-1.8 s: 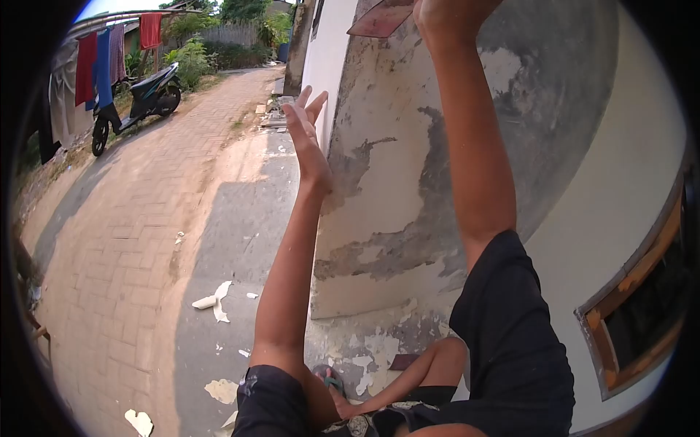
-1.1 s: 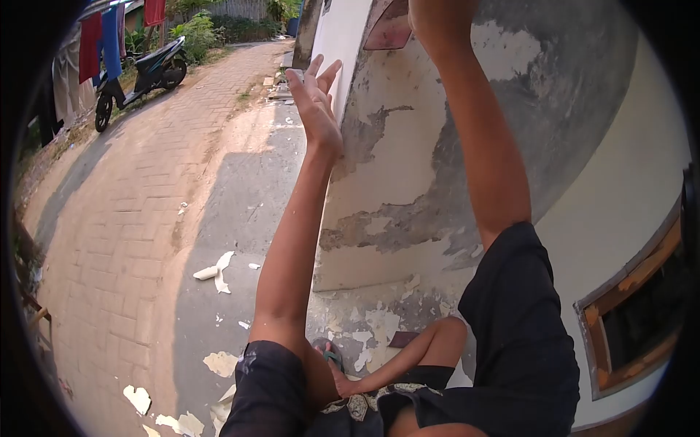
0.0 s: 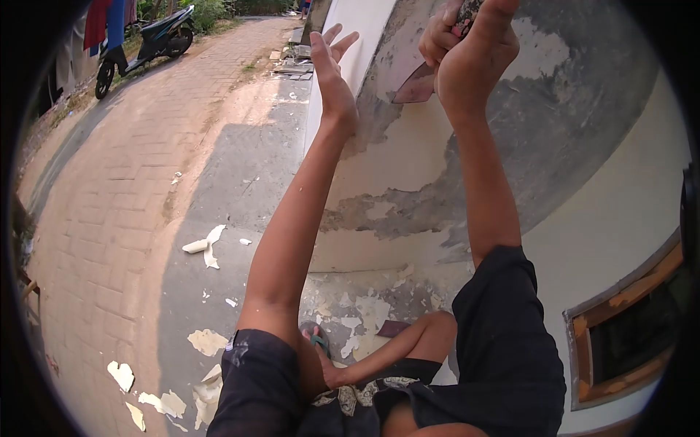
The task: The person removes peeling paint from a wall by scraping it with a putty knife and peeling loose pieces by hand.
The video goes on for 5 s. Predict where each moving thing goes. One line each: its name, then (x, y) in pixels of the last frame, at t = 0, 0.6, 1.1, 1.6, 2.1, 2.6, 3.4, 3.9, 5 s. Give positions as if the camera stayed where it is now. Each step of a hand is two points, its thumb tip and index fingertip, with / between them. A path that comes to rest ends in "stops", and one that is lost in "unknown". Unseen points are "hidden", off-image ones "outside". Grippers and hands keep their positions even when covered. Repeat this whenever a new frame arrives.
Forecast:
putty knife with pink-stained blade and black handle: (429, 68) (413, 82) (407, 98) (406, 151) (405, 187) (428, 287) (351, 286) (335, 256) (332, 247)
left hand: (312, 37)/(338, 27) (317, 39)/(340, 27) (326, 35)/(355, 34) unknown
right hand: (532, 6)/(463, 31) (525, 6)/(437, 25) (522, 2)/(452, 34) unknown

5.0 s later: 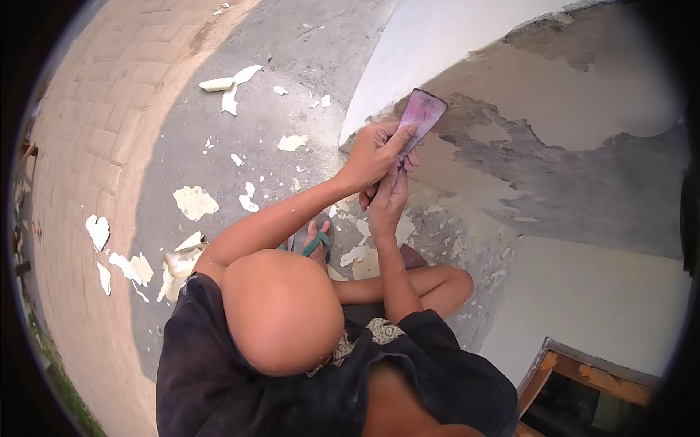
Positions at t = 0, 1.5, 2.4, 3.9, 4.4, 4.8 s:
putty knife with pink-stained blade and black handle: (405, 145) (396, 142) (402, 144) (400, 134) (411, 152) (435, 121)
left hand: (413, 127)/(416, 149) (405, 127)/(407, 143) (414, 127)/(414, 145) (416, 119)/(413, 139) (416, 128)/(420, 159) (444, 101)/(442, 135)
right hand: (395, 165)/(378, 160) (386, 161)/(370, 161) (396, 162)/(378, 161) (392, 157)/(379, 153) (397, 172)/(389, 162) (407, 150)/(399, 141)

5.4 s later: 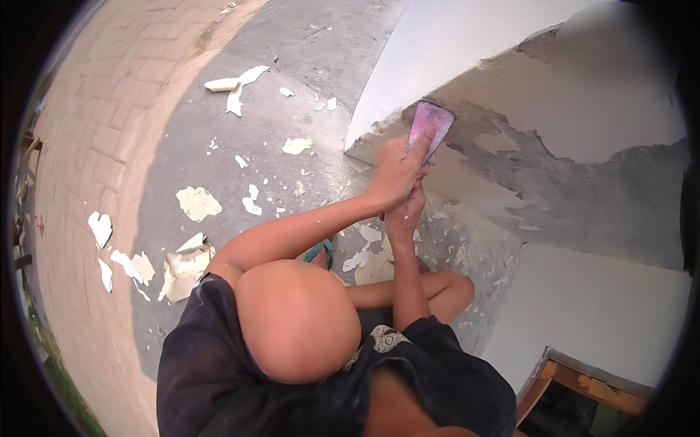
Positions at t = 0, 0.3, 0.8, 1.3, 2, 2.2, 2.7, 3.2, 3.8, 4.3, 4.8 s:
putty knife with pink-stained blade and black handle: (419, 151) (417, 150) (419, 145) (417, 143) (407, 144) (409, 140) (409, 140) (401, 147) (399, 151) (405, 145) (394, 160)
left hand: (434, 124)/(432, 158) (433, 127)/(432, 160) (434, 124)/(429, 156) (436, 118)/(430, 155) (418, 120)/(414, 152) (420, 118)/(415, 152) (421, 115)/(415, 149) (421, 124)/(411, 155) (423, 126)/(415, 156) (417, 126)/(413, 158) (384, 154)/(396, 181)
right hand: (403, 171)/(396, 170) (399, 174)/(391, 175) (398, 169)/(391, 165) (393, 163)/(394, 156) (383, 169)/(377, 171) (382, 165)/(376, 165) (381, 158)/(373, 160) (379, 163)/(371, 167) (383, 169)/(376, 170) (382, 172)/(372, 177) (383, 174)/(375, 170)

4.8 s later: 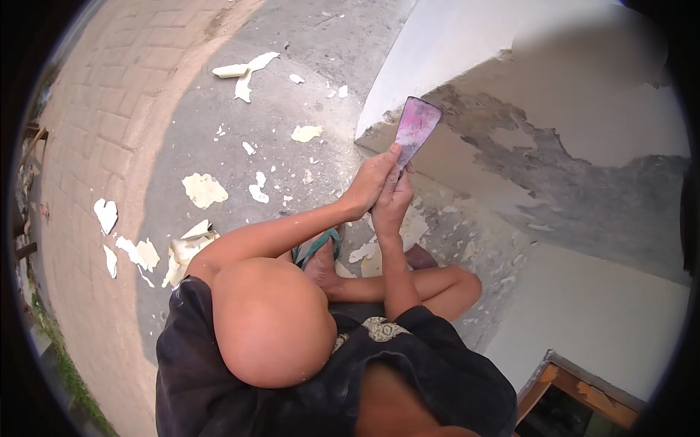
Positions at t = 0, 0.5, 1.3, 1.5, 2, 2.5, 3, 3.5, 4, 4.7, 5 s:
putty knife with pink-stained blade and black handle: (406, 151) (409, 142) (402, 138) (399, 141) (398, 137) (396, 140) (390, 137) (400, 117) (400, 124) (411, 122) (404, 131)
left hand: (396, 145)/(407, 173) (399, 132)/(407, 170) (396, 126)/(399, 164) (395, 130)/(396, 165) (393, 128)/(393, 166) (397, 126)/(395, 161) (392, 123)/(387, 162) (403, 109)/(394, 149) (405, 114)/(390, 152) (413, 118)/(398, 156) (409, 123)/(394, 160)
right hand: (394, 165)/(386, 160) (394, 157)/(384, 151) (393, 152)/(374, 149) (391, 154)/(371, 149) (384, 154)/(378, 140) (388, 150)/(377, 139) (381, 149)/(376, 136) (385, 135)/(371, 126) (389, 141)/(374, 132) (394, 139)/(381, 128) (394, 147)/(378, 137)

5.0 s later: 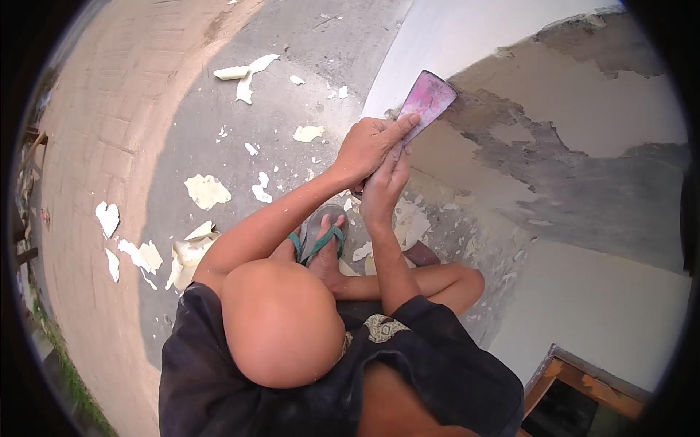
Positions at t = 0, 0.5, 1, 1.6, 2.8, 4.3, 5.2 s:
putty knife with pink-stained blade and black handle: (406, 128) (408, 125) (454, 96) (421, 135) (426, 138) (425, 135) (420, 145)
left hand: (411, 120)/(397, 157) (416, 114)/(400, 149) (453, 98)/(432, 136) (430, 129)/(417, 164) (431, 123)/(424, 161) (438, 117)/(423, 158) (440, 118)/(425, 153)
right hand: (397, 144)/(381, 134) (401, 140)/(379, 134) (437, 124)/(409, 114) (416, 157)/(400, 145) (422, 153)/(403, 143) (417, 151)/(406, 138) (414, 150)/(403, 147)

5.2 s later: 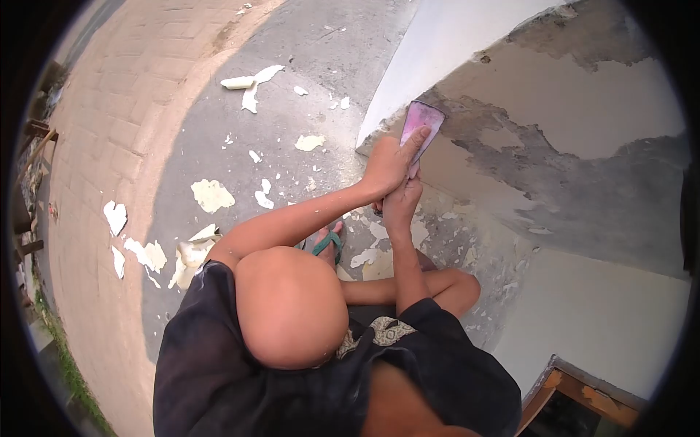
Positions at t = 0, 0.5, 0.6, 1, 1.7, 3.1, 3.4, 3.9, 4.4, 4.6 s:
putty knife with pink-stained blade and black handle: (409, 152) (409, 152) (404, 154) (410, 150) (419, 145) (398, 223) (437, 213) (379, 203) (411, 189) (426, 149)
left hand: (427, 125)/(415, 160) (415, 128)/(416, 170) (408, 129)/(413, 172) (397, 144)/(413, 174) (406, 141)/(410, 181) (407, 125)/(393, 100) (386, 146)/(381, 127) (379, 200)/(388, 193) (379, 196)/(385, 176) (354, 220)/(359, 198)
right hand: (403, 157)/(394, 155) (402, 166)/(385, 170) (404, 163)/(387, 170) (408, 151)/(393, 164) (417, 148)/(396, 159) (408, 245)/(406, 222) (450, 230)/(449, 212) (414, 193)/(418, 184) (510, 224)/(449, 207) (544, 211)/(471, 179)

